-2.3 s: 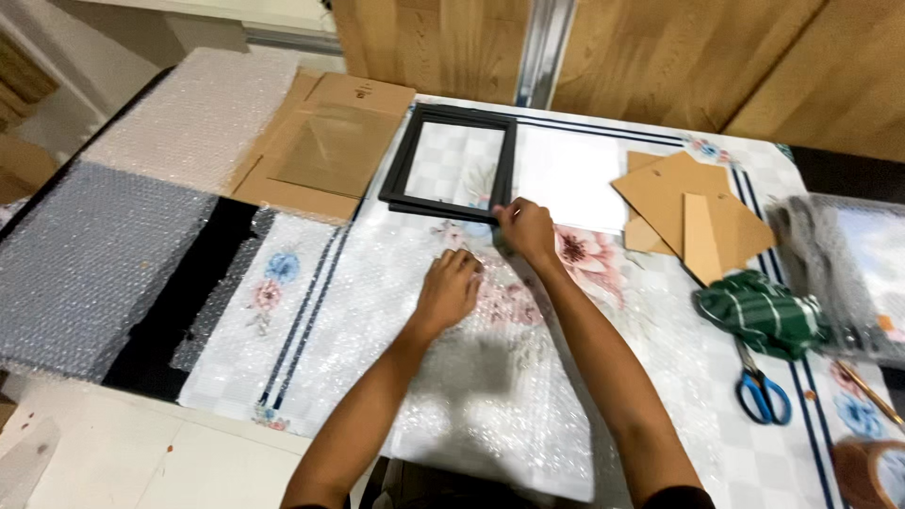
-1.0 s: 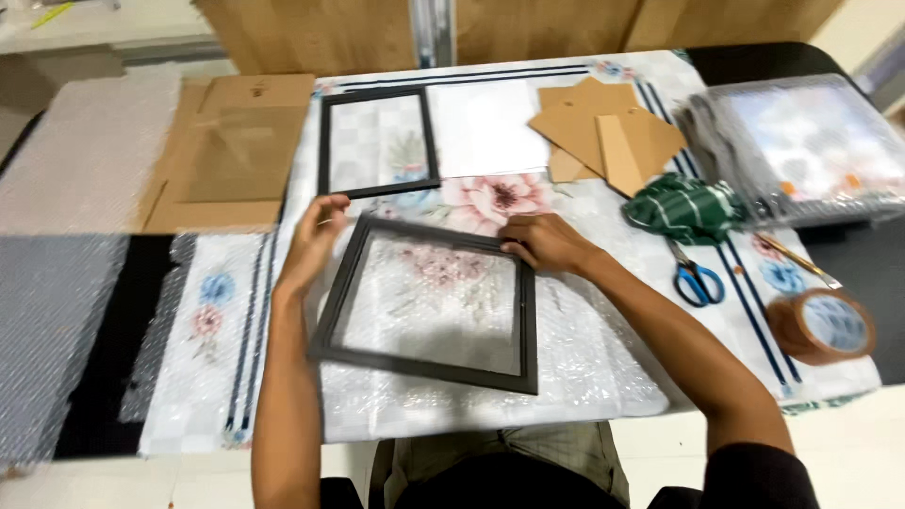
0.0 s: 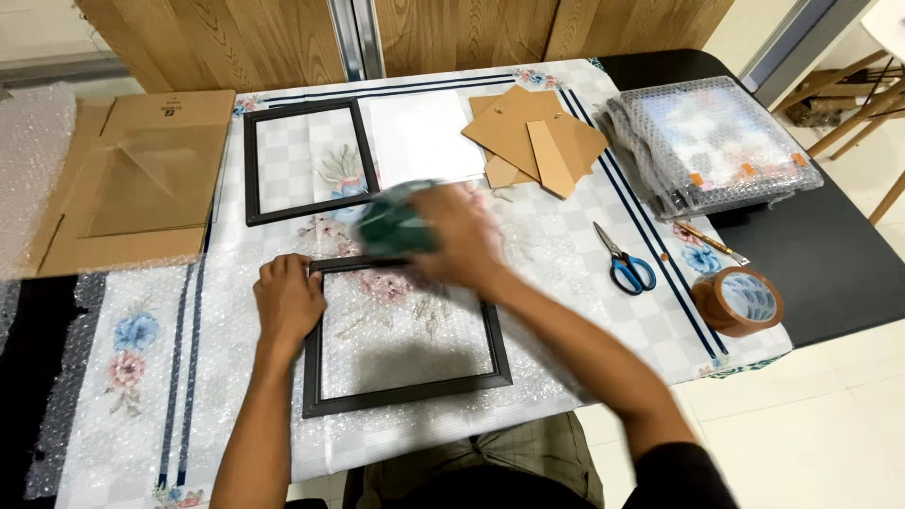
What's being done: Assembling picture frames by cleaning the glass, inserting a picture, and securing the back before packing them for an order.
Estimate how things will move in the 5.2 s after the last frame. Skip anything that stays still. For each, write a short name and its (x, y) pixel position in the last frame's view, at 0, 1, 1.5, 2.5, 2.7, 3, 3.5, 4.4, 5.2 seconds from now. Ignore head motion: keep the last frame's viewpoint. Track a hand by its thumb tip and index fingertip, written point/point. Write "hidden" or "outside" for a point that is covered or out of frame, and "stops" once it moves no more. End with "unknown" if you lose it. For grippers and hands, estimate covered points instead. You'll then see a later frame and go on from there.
black picture frame: (404, 334) (408, 328) (399, 324) (401, 327) (396, 329) (391, 329) (388, 257) (371, 320) (368, 323)
green plaid cloth: (399, 222) (310, 351) (446, 314) (428, 212) (472, 221) (480, 229) (471, 238) (468, 211) (274, 332)
left hand: (317, 279)/(307, 265) (323, 279)/(307, 275) (319, 278)/(306, 275) (311, 266)/(291, 259) (409, 371)/(394, 355) (394, 408)/(384, 396) (285, 302)/(216, 248) (290, 291)/(276, 278) (172, 298)/(164, 276)
right hand: (405, 254)/(405, 199) (329, 391)/(314, 370) (471, 356)/(474, 325) (458, 234)/(449, 192) (495, 250)/(501, 218) (512, 293)/(475, 277) (493, 252)/(494, 247) (474, 245)/(493, 192) (291, 342)/(253, 315)

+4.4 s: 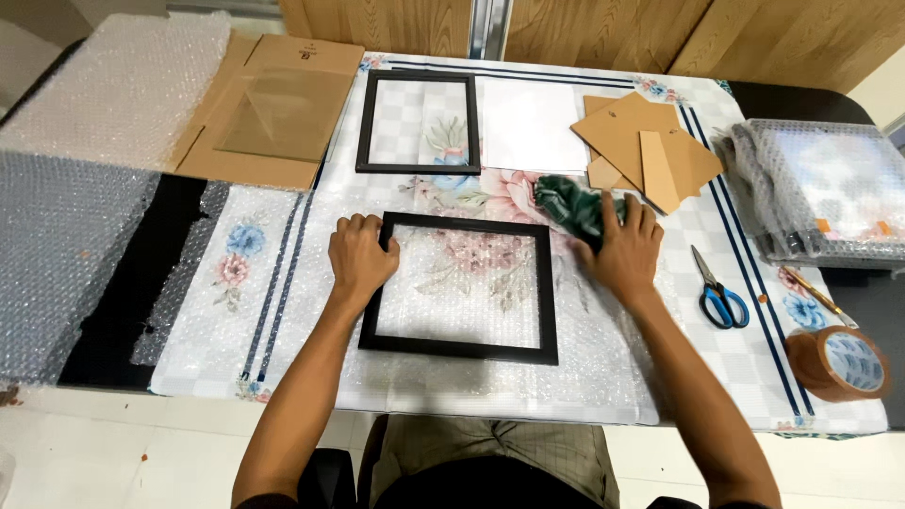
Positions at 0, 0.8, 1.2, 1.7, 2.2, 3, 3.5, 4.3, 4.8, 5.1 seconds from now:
black picture frame: (460, 287) (459, 288) (463, 287) (460, 292) (459, 288) (480, 251) (467, 297) (456, 292) (466, 292) (477, 301)
green plaid cloth: (575, 206) (373, 274) (402, 338) (535, 222) (518, 163) (545, 176) stops
left hand: (390, 242)/(380, 227) (298, 220)/(297, 200) (388, 249)/(382, 229) (387, 247)/(384, 231) (385, 246)/(383, 229) (334, 245)/(344, 231) (341, 312)/(367, 309) (374, 278)/(366, 264) (380, 278)/(371, 263) (390, 251)/(379, 228)
right hand: (573, 241)/(607, 193) (385, 287)/(360, 254) (421, 366)/(393, 349) (529, 247)/(521, 223) (515, 200)/(519, 147) (587, 276)/(582, 258) (564, 325)/(542, 310) (542, 321)/(541, 297) (544, 324)/(549, 302) (570, 323)/(565, 287)

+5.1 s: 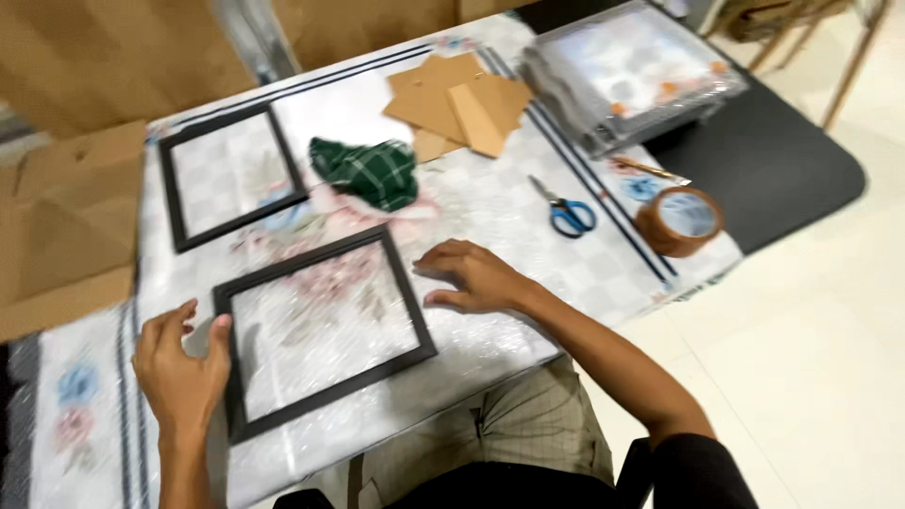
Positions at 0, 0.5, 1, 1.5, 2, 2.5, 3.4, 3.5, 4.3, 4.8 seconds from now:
green plaid cloth: (368, 171) (368, 171) (368, 171) (359, 171) (411, 118) (458, 131) (469, 134) stops
left hand: (221, 320)/(197, 303) (523, 277)/(523, 251) (324, 263)/(311, 249) (143, 348)/(118, 353) (148, 351)/(117, 354) (116, 312)/(100, 312) (131, 306)/(112, 307) (131, 305)/(111, 305) (144, 299)/(123, 298) (137, 295)/(121, 293)
right hand: (425, 303)/(413, 269) (642, 237)/(651, 224) (451, 262)/(441, 250) (373, 198)/(365, 155) (412, 110)/(408, 74) (436, 148)/(455, 102) (140, 254)/(145, 263) (141, 253)/(148, 263) (131, 269)/(163, 260) (143, 251)/(168, 252)

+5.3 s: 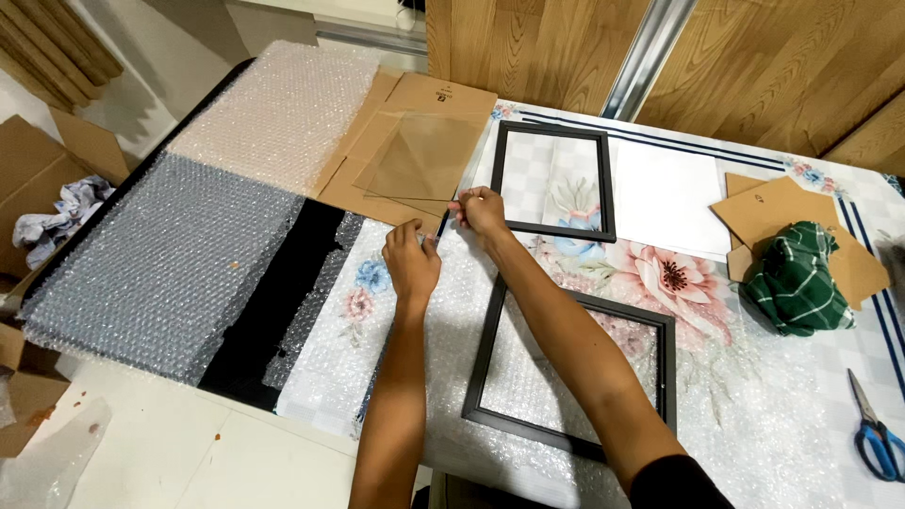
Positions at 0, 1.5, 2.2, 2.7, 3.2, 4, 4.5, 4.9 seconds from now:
clear glass sheet: (420, 158) (586, 366) (576, 365) stops
left hand: (429, 238)/(421, 224) (483, 324)/(487, 316) (483, 331)/(485, 328) (482, 333)/(484, 330) (494, 345)/(486, 333) (496, 346)/(488, 335) (504, 355)/(493, 341) (503, 351)/(493, 339)
right hand: (460, 194)/(460, 196) (716, 347)/(697, 328) (658, 354)/(642, 338) (650, 350)/(635, 337) (672, 345)/(664, 343) (661, 365)/(670, 351) (660, 368)/(664, 348) (667, 360)/(671, 343)

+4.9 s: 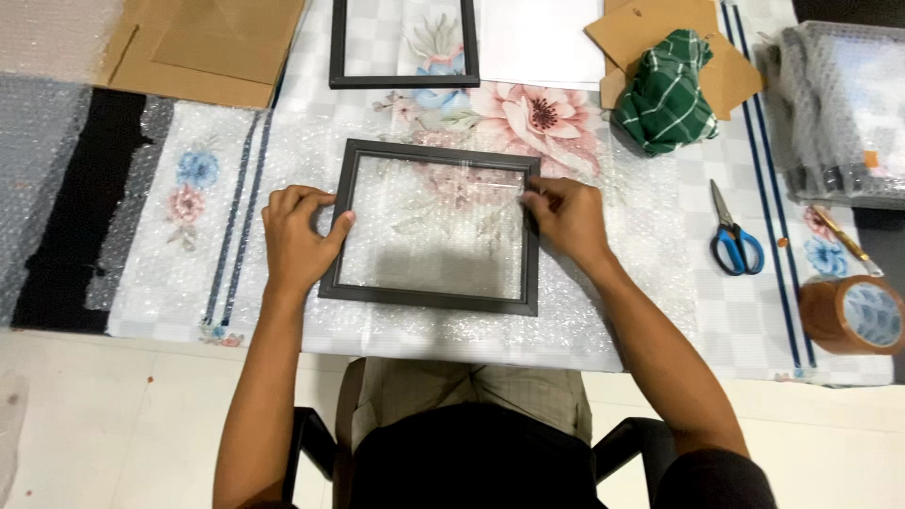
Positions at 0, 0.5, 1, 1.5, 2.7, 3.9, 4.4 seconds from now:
green plaid cloth: (666, 95) (666, 95) (666, 95) (666, 95) (666, 95) (666, 91) (622, 122)
clear glass sheet: (437, 225) (436, 225) (436, 219) (433, 223) (439, 226) (542, 125) (533, 147)
left hand: (350, 218)/(337, 206) (350, 218)/(337, 209) (350, 209)/(334, 204) (415, 264)/(436, 236) (418, 264)/(439, 239) (553, 182)/(555, 145) (567, 209)/(570, 177)
right hand: (526, 197)/(530, 179) (520, 200)/(525, 182) (511, 174)/(516, 166) (533, 213)/(528, 212) (537, 212)/(532, 216) (641, 134)/(729, 60) (607, 165)/(650, 71)

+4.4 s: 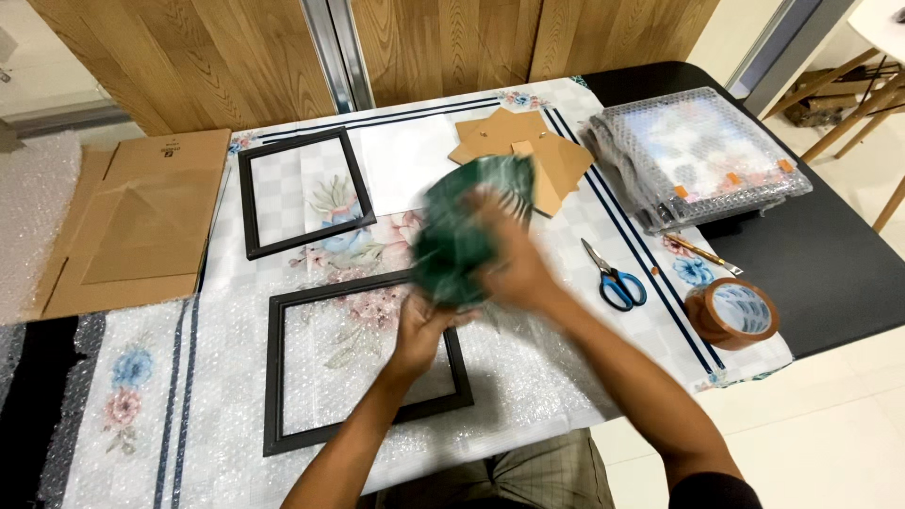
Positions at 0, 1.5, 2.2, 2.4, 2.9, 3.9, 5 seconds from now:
green plaid cloth: (467, 229) (482, 240) (525, 184) (439, 219) (529, 209) (391, 271) (275, 298)
clear glass sheet: (417, 262) (418, 247) (408, 231) (406, 233) (385, 207) (246, 268) (108, 354)
left hand: (460, 302)/(457, 275) (427, 303)/(417, 254) (414, 283)/(411, 247) (426, 304)/(421, 273) (377, 280)/(365, 242) (282, 339)/(248, 284) (134, 444)/(103, 394)
right hand: (460, 266)/(466, 194) (482, 226)/(489, 208) (521, 217)/(532, 188) (438, 249)/(435, 188) (511, 196)/(552, 187) (386, 246)/(385, 237) (239, 254)/(269, 246)

